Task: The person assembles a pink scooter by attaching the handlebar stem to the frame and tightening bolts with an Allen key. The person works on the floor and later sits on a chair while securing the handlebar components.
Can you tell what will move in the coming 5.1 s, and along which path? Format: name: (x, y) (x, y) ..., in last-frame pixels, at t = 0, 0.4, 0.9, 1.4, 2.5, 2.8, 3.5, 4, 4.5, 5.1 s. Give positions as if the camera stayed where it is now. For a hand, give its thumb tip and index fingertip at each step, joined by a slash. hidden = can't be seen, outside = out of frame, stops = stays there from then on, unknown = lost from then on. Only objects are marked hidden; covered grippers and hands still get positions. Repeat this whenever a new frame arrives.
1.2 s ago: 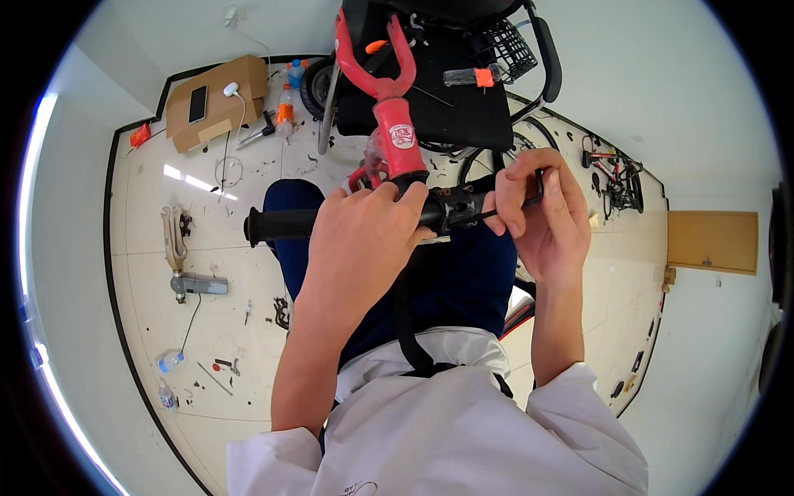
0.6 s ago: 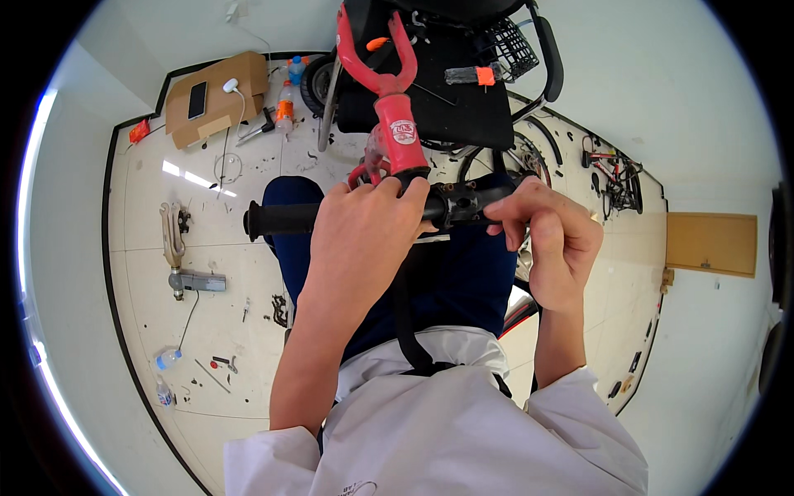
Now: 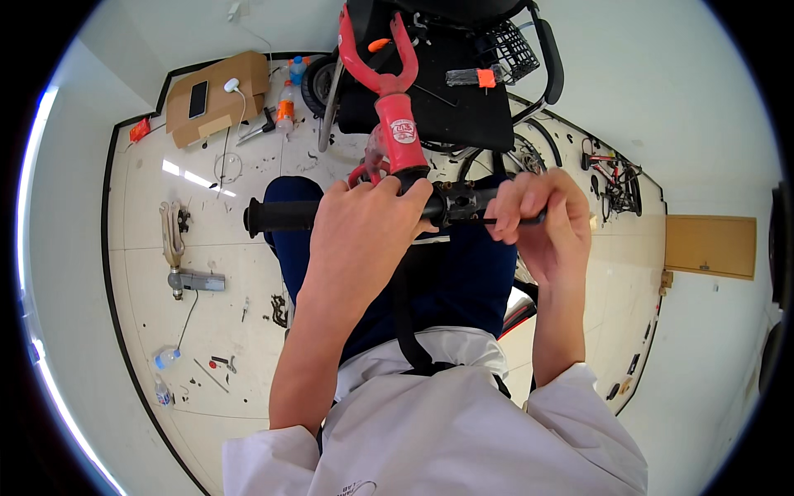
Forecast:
black L-shaped Allen key: (509, 221) (513, 201) (491, 197) (494, 205) (504, 190) (506, 200) (509, 213) (499, 201) (492, 198) (487, 198)
left hand: (420, 226)/(407, 198) (421, 225)/(410, 199) (421, 225)/(407, 199) (419, 226)/(406, 201) (443, 231)/(447, 199) (432, 238)/(439, 198) (441, 223)/(445, 207) (434, 222)/(439, 205) (432, 223)/(434, 205) (428, 222)/(431, 194)
right hand: (562, 192)/(512, 192) (486, 204)/(457, 165) (477, 175)/(472, 123) (469, 210)/(484, 199) (479, 208)/(476, 196) (478, 214)/(478, 200) (468, 218)/(480, 198) (464, 206)/(467, 179) (463, 207)/(451, 188) (462, 200)/(453, 163)

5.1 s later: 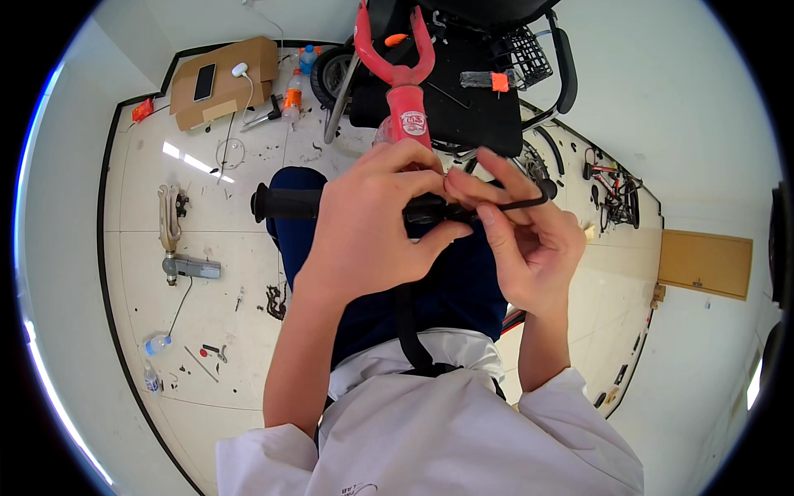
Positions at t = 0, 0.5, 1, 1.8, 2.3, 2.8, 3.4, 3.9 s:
black L-shaped Allen key: (509, 206) (488, 219) (526, 205) (496, 225) (494, 239) (504, 220) (504, 214) (516, 206)
left hand: (444, 224)/(451, 196) (437, 226)/(433, 208) (442, 226)/(437, 205) (424, 234)/(440, 210) (410, 235)/(429, 210) (412, 233)/(426, 207) (442, 215)/(451, 201) (440, 209)/(449, 193)
right hand: (483, 206)/(478, 167) (466, 223)/(478, 198) (488, 205)/(492, 163) (449, 225)/(467, 212) (446, 231)/(463, 230) (449, 230)/(469, 221) (470, 224)/(481, 211) (474, 218)/(485, 209)

